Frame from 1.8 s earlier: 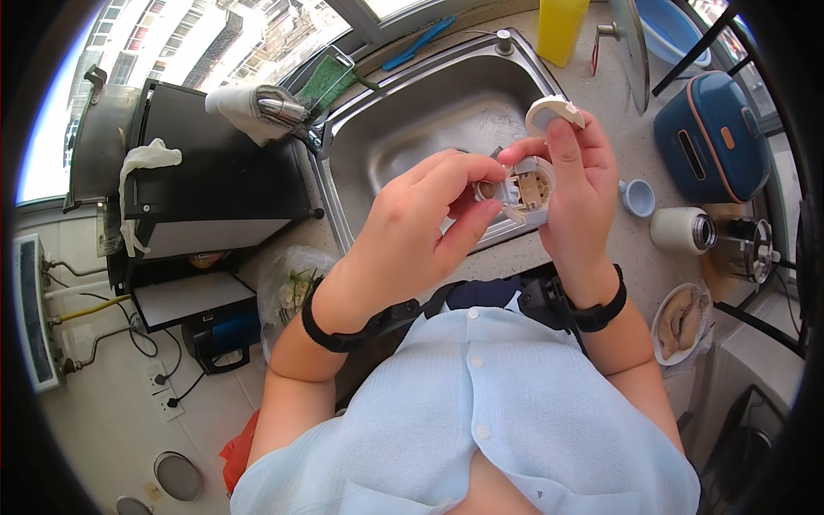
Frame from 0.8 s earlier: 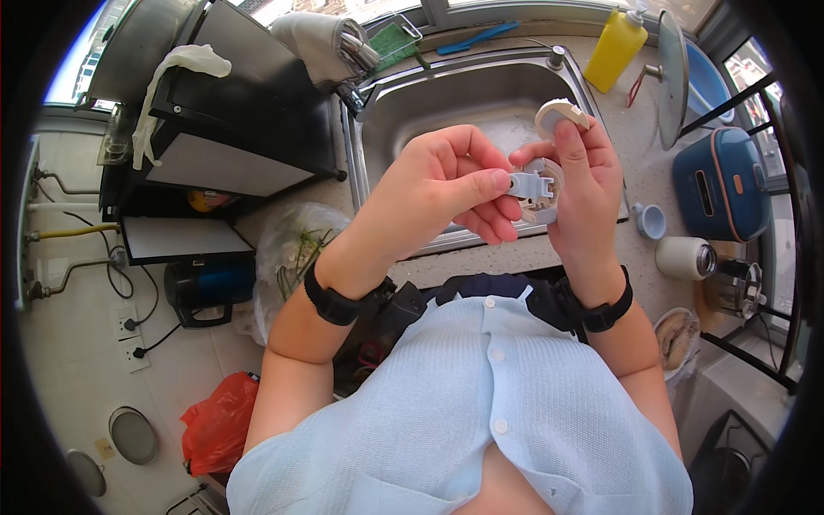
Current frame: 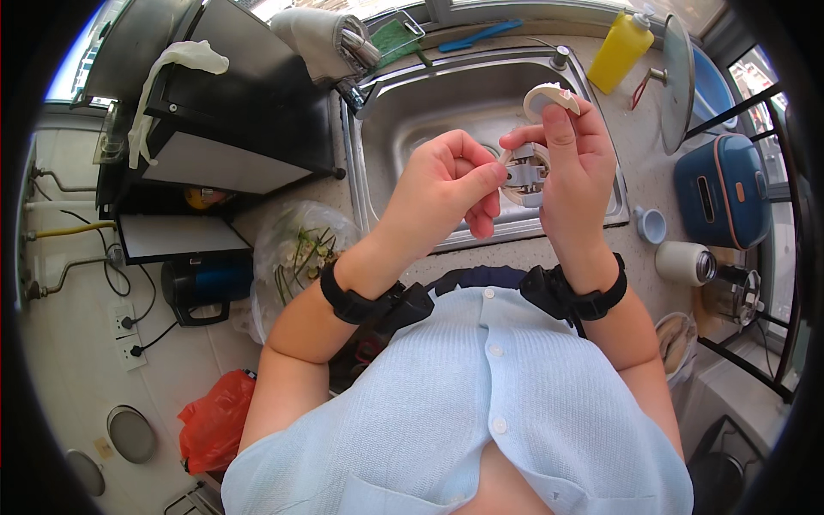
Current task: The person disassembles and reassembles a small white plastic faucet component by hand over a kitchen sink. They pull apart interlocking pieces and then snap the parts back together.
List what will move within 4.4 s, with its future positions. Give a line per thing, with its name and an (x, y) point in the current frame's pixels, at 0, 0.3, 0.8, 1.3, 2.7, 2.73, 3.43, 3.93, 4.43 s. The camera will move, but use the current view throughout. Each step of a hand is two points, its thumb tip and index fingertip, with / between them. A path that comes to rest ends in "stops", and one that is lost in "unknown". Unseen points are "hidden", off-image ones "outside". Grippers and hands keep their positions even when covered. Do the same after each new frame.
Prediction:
white round plastic stopper body: (525, 176) (529, 174) (531, 177) (536, 183) (502, 152) (502, 152) (501, 145) (498, 146) (489, 196)
white plastic cap with prongs: (550, 100) (561, 101) (563, 102) (573, 105) (546, 157) (544, 157) (538, 157) (535, 155) (521, 185)
small gray plastic latch insert: (521, 174) (527, 175) (529, 176) (536, 183) (520, 156) (520, 155) (520, 148) (511, 154) (495, 183)
left hand: (502, 164)/(491, 171) (505, 169)/(487, 167) (504, 169)/(497, 136) (511, 177)/(537, 146) (512, 172)/(502, 137) (513, 174)/(502, 137) (514, 173)/(498, 128) (496, 157)/(499, 132) (501, 139)/(511, 173)
right hand: (554, 107)/(542, 99) (567, 112)/(551, 99) (571, 114)/(552, 99) (580, 118)/(557, 104) (557, 149)/(522, 132) (556, 151)/(526, 137) (546, 158)/(538, 157) (542, 151)/(538, 157) (521, 180)/(532, 177)

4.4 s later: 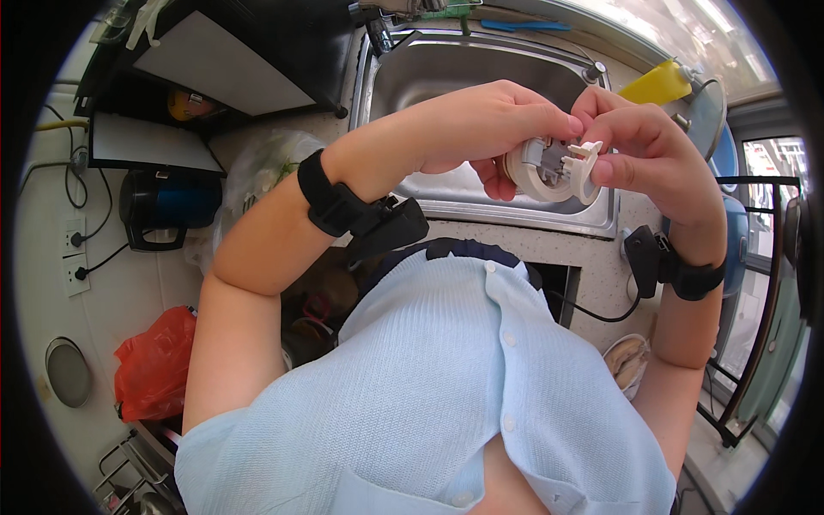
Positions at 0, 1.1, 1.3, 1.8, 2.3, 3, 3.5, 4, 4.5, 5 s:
white round plastic stopper body: (537, 171) (525, 179) (523, 176) (524, 151) (525, 147) (529, 148) (537, 165) (540, 158) (535, 148) (548, 167)
white plastic cap with prongs: (583, 171) (556, 179) (555, 175) (550, 145) (581, 213) (533, 237) (550, 249) (555, 225) (563, 225) (552, 248)
small gray plastic latch insert: (547, 161) (540, 156) (538, 153) (537, 145) (536, 136) (543, 137) (546, 157) (551, 150) (548, 136) (563, 151)
left hand: (572, 123)/(561, 158) (553, 129)/(549, 165) (548, 129)/(547, 162) (547, 96)/(548, 144) (528, 112)/(538, 128) (528, 110)/(543, 127) (543, 127)/(553, 138) (544, 120)/(553, 133) (537, 110)/(549, 120) (551, 135)/(565, 149)
right hand: (591, 167)/(591, 168) (560, 180)/(561, 181) (558, 180)/(559, 180) (559, 149)/(548, 141) (577, 227)/(583, 208) (548, 241)/(546, 221) (563, 252)/(567, 239) (566, 239)/(570, 219) (570, 237)/(578, 217) (566, 253)/(566, 236)

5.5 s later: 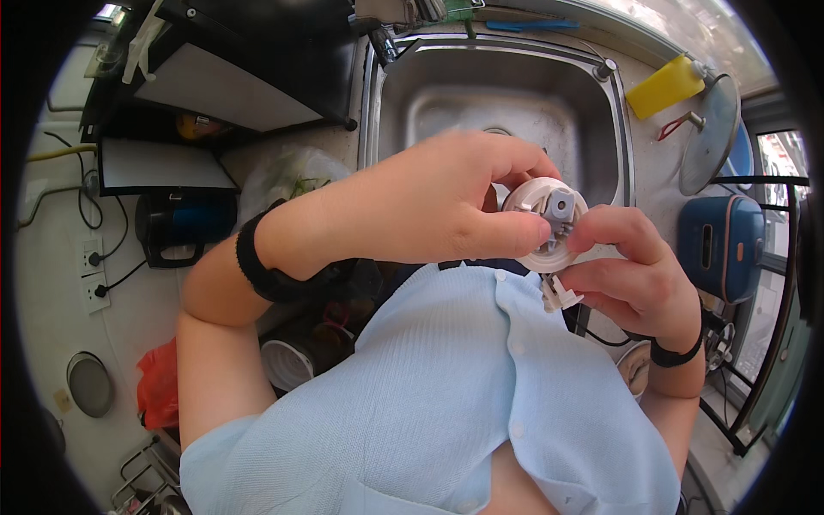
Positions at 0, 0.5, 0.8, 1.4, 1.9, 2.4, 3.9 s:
white round plastic stopper body: (543, 225) (533, 262) (528, 274) (523, 276) (522, 281) (526, 268) (555, 195)
white plastic cap with prongs: (559, 292) (564, 326) (555, 332) (550, 331) (552, 337) (563, 335) (596, 211)
small gray plastic latch insert: (558, 211) (542, 242) (532, 255) (526, 259) (525, 264) (533, 249) (579, 187)
left hand: (533, 220)/(550, 194) (507, 255)/(545, 252) (494, 268)/(536, 256) (483, 272)/(531, 259) (486, 284)/(537, 265) (496, 285)/(540, 249) (544, 250)/(564, 167)
right hand: (570, 295)/(570, 282) (577, 326)/(573, 312) (570, 330)/(562, 318) (565, 333)/(560, 315) (563, 339)/(560, 323) (570, 336)/(565, 322) (601, 234)/(597, 203)

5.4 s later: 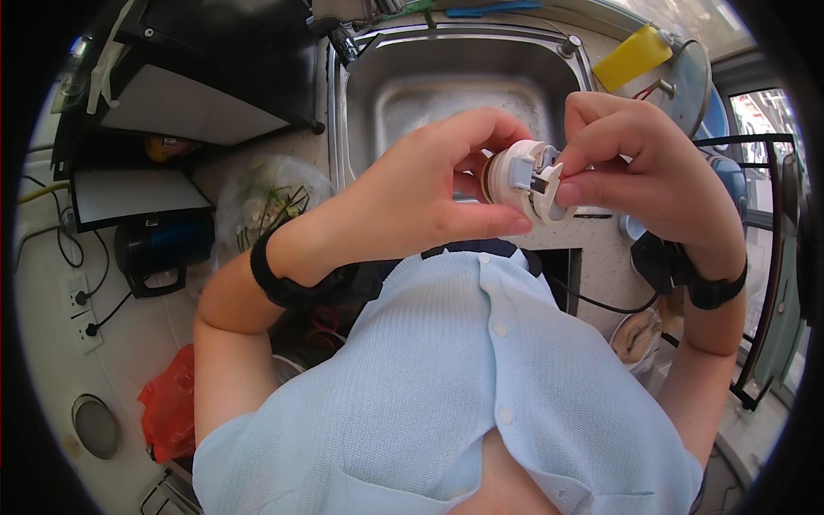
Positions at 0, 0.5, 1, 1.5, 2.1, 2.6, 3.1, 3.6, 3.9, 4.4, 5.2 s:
white round plastic stopper body: (515, 176) (505, 170) (504, 172) (510, 170) (495, 160) (502, 149) (488, 128) (503, 128) (512, 122) (523, 120) (536, 118)
white plastic cap with prongs: (550, 193) (537, 188) (537, 195) (532, 207) (497, 191) (495, 190) (473, 159) (511, 161) (524, 148) (537, 149) (546, 150)
small gray plastic latch insert: (541, 165) (532, 161) (534, 167) (541, 172) (511, 172) (496, 160) (477, 123) (513, 140) (529, 127) (539, 127) (561, 146)
left hand: (521, 232)/(530, 145) (516, 230)/(525, 148) (505, 238)/(522, 134) (504, 248)/(529, 136) (514, 252)/(527, 116) (508, 248)/(519, 98) (533, 181)/(487, 86) (536, 200)/(517, 79) (551, 190)/(532, 82) (530, 171)/(534, 79) (519, 156)/(514, 55)
right hand: (559, 200)/(561, 185) (555, 193)/(553, 179) (555, 203)/(558, 181) (558, 217)/(564, 193) (536, 207)/(557, 187) (587, 212)/(592, 143) (517, 216)/(533, 88) (529, 219)/(536, 82) (549, 172)/(532, 73) (553, 170)/(542, 71) (565, 159)/(552, 72)

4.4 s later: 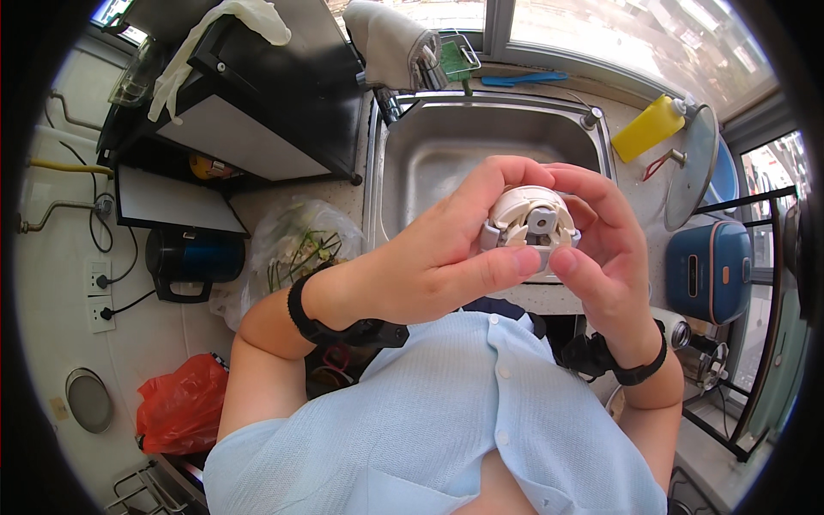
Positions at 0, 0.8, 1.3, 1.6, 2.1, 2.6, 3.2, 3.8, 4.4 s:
white round plastic stopper body: (530, 216) (540, 216) (524, 220) (511, 214) (503, 207) (485, 208) (496, 214) (480, 286) (473, 310)
white plastic cap with prongs: (538, 241) (546, 241) (530, 245) (515, 239) (506, 230) (493, 231) (509, 235) (483, 295) (475, 316)
small gray plastic latch insert: (542, 223) (557, 239) (531, 242) (520, 231) (521, 230) (505, 231) (521, 224) (485, 282) (477, 307)
left hand: (530, 260)/(545, 179) (521, 251)/(531, 158) (510, 254)/(534, 174) (504, 248)/(524, 176) (514, 245)/(524, 183) (507, 241)/(506, 176) (485, 249)/(514, 181) (464, 294)/(496, 279) (476, 305)/(492, 302)
right hand: (548, 259)/(551, 173) (561, 248)/(560, 173) (554, 263)/(560, 199) (549, 254)/(539, 197) (543, 236)/(526, 194) (523, 230)/(514, 196) (535, 229)/(524, 206) (495, 281)/(500, 280) (488, 306)/(493, 303)

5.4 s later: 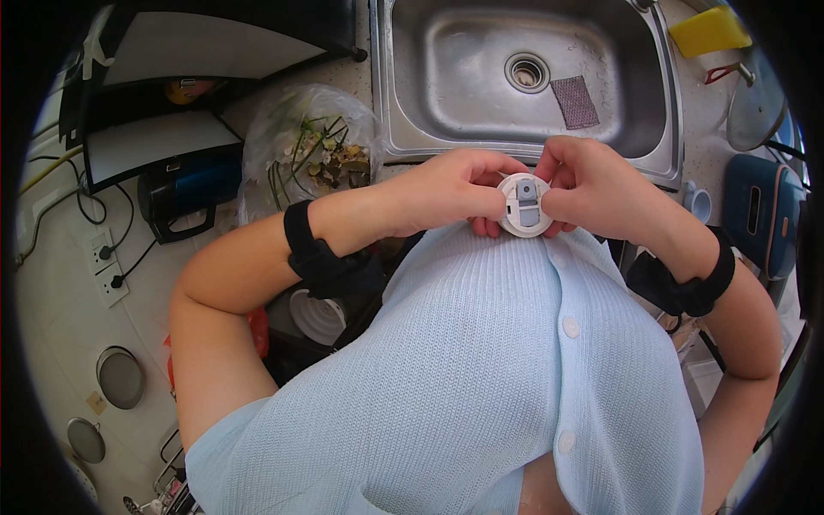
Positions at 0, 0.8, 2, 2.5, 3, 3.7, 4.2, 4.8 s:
white round plastic stopper body: (523, 202) (522, 201) (512, 216) (513, 222) (512, 219) (515, 222) (517, 218) (509, 212)
white plastic cap with prongs: (525, 210) (524, 209) (511, 226) (512, 233) (514, 228) (517, 231) (518, 226) (515, 217)
small gray plastic latch insert: (527, 192) (525, 191) (510, 211) (510, 220) (514, 213) (519, 218) (519, 209) (517, 200)
left hand: (503, 213)/(537, 189) (504, 215)/(533, 189) (490, 227)/(534, 205) (492, 229)/(528, 208) (505, 240)/(532, 212) (527, 242)/(539, 213) (527, 233)/(536, 218) (504, 217)/(524, 200)
right hand: (538, 200)/(548, 196) (541, 203)/(546, 197) (524, 228)/(536, 206) (528, 226)/(537, 205) (528, 222)/(537, 204) (530, 227)/(536, 208) (530, 227)/(532, 211) (519, 220)/(520, 198)

